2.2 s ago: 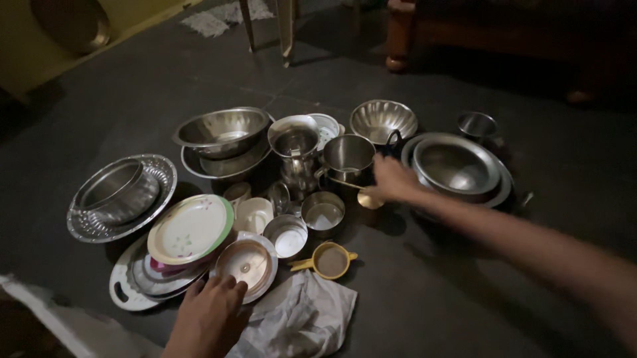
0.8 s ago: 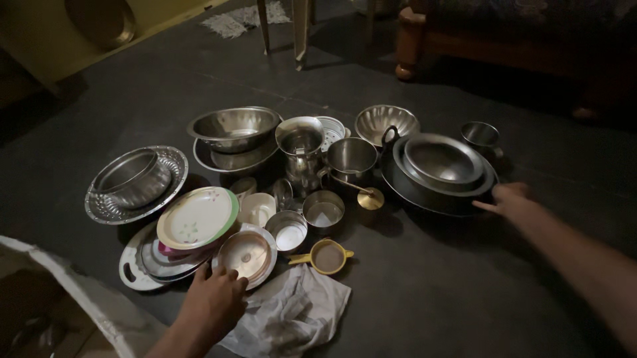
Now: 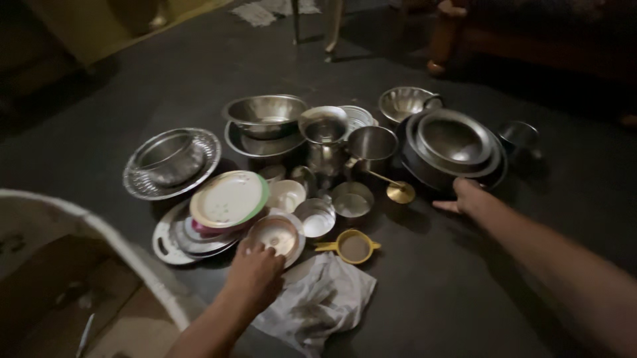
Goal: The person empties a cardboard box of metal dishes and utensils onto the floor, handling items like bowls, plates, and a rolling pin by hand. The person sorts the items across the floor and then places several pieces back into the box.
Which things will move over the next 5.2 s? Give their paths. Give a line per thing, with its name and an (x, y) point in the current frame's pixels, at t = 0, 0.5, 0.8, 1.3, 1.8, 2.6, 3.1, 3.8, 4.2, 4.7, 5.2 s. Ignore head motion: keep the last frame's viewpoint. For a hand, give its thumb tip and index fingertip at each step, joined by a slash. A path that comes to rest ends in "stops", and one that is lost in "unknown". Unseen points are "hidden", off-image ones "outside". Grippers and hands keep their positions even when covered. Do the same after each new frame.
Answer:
large steel spoon: hidden outside outside outside (95, 340) (127, 207) (331, 225) (332, 231) stops
bunch of steel spoons: (84, 316) (84, 316) (84, 316) (84, 316) (84, 316) (84, 316) (84, 316) (84, 316) (84, 316) (84, 316) (73, 300)
left hand: (278, 284)/(275, 271) (207, 241)/(204, 225) (13, 274)/(12, 264) (111, 344)/(115, 343) outside/(109, 355) (112, 213)/(107, 186) (256, 265)/(253, 245) (226, 219)/(214, 221) (6, 236)/outside (44, 353)/(37, 351) (111, 302)/(58, 295)
right hand: (459, 177)/(461, 179) (299, 196)/(307, 179) (76, 248)/(70, 200) (78, 305)/(37, 271) (77, 305)/(34, 281) (152, 210)/(153, 224) (334, 224)/(331, 233) (264, 216)/(271, 199) (36, 318)/outside (121, 354)/(103, 323) (132, 336)/(125, 318)

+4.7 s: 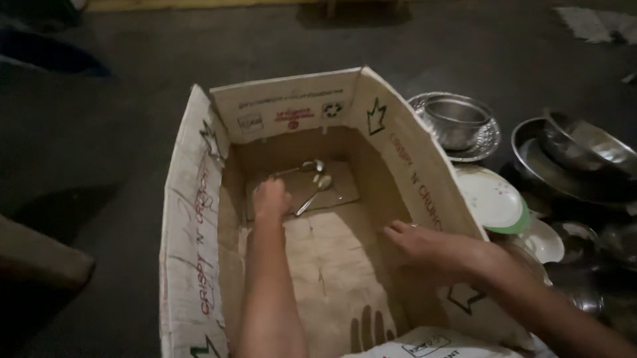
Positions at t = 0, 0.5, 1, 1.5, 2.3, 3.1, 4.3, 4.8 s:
bunch of steel spoons: (314, 182) (316, 174) (314, 173) (317, 170) (315, 171) (327, 191) outside outside
left hand: (284, 193)/(279, 188) (327, 194)/(304, 161) (316, 183)/(303, 169) (307, 179)/(307, 178) (320, 182)/(319, 182) (322, 198)/(320, 201) outside outside
right hand: (401, 273)/(385, 230) (394, 259)/(380, 233) (388, 265)/(376, 241) (400, 267)/(385, 253) (404, 267)/(398, 269) (407, 270)/(397, 256) outside outside

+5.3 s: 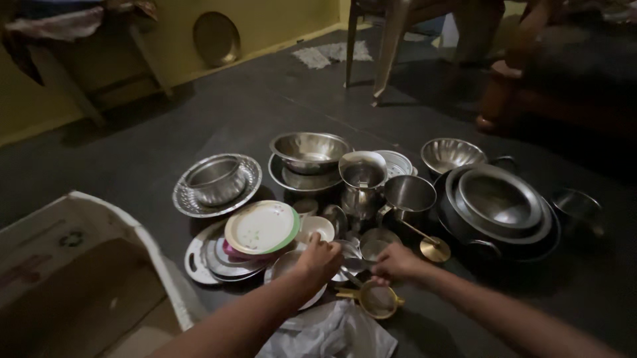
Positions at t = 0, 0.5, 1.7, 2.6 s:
large steel mug with handle: (408, 200) (408, 200) (408, 202) (425, 189)
left hand: (333, 265)/(335, 257) (317, 246)/(321, 236) (288, 220)/(288, 209) (252, 214)/(252, 213)
right hand: (375, 269)/(375, 275) (368, 251)/(376, 254) (400, 219)/(407, 211) (428, 208)/(421, 200)

